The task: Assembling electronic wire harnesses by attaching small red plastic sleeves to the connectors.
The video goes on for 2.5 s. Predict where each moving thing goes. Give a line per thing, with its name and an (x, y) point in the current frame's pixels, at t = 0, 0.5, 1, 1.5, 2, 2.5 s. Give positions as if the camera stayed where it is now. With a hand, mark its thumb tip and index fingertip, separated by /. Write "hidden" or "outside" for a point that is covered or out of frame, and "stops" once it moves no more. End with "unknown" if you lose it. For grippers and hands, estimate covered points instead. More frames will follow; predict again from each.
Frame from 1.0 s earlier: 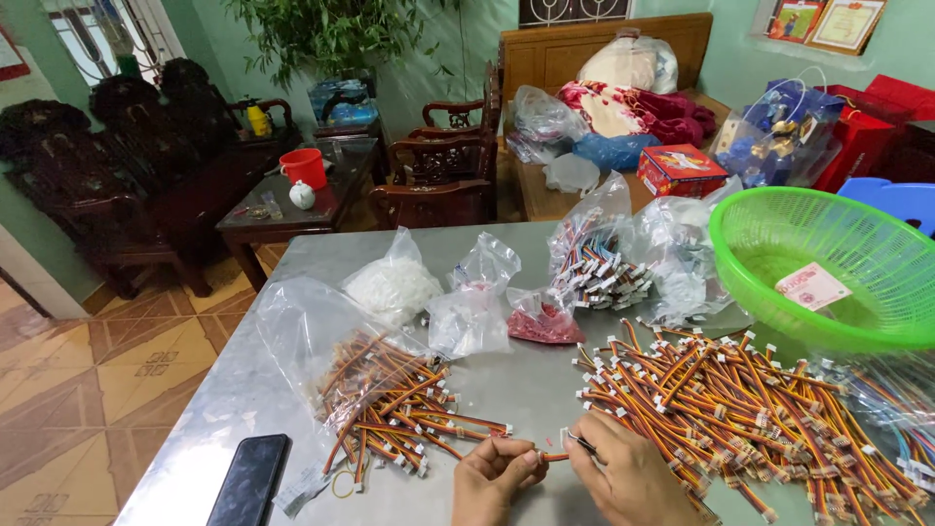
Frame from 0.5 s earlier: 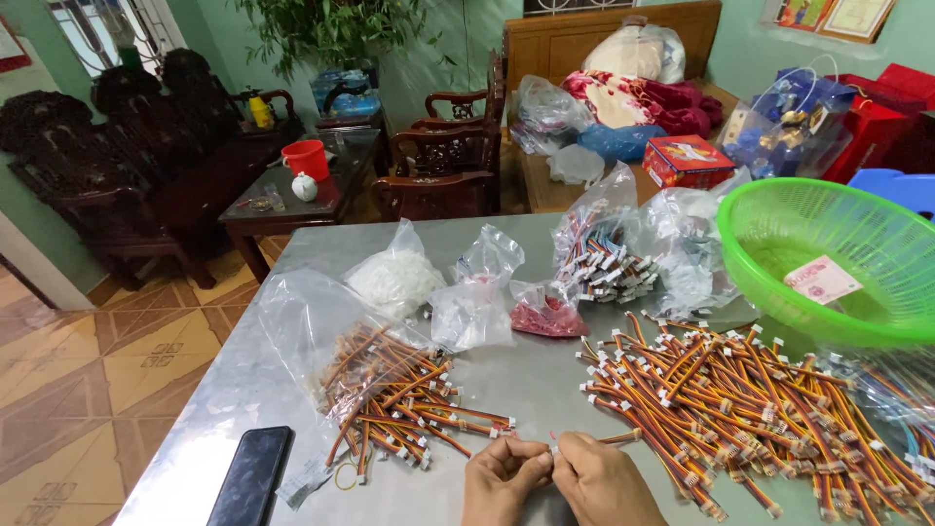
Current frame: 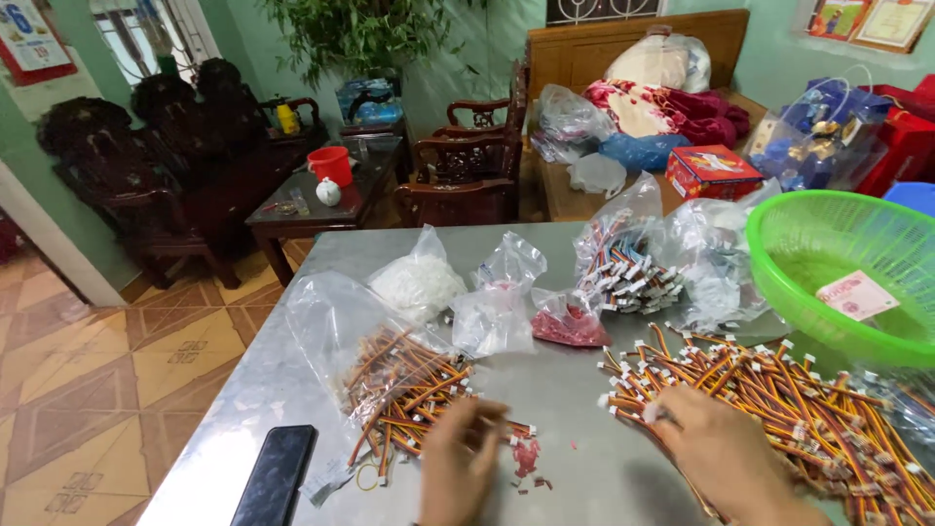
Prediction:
orange, yellow and brown wire harness: hidden hidden hidden (549, 402) (563, 440) (578, 452)
small black tool with white tip: (598, 447) (595, 447) (582, 455) (626, 432) (623, 456) (602, 471)
left hand: (498, 429)/(508, 416) (527, 436)/(534, 432) (508, 402)/(517, 393) (496, 405)/(500, 391) (538, 441)/(537, 430) (557, 453)/(557, 443)
right hand: (665, 424)/(653, 423) (595, 455)/(571, 437) (587, 460)/(574, 452) (633, 448)/(609, 419) (587, 451)/(584, 440) (600, 463)/(575, 447)

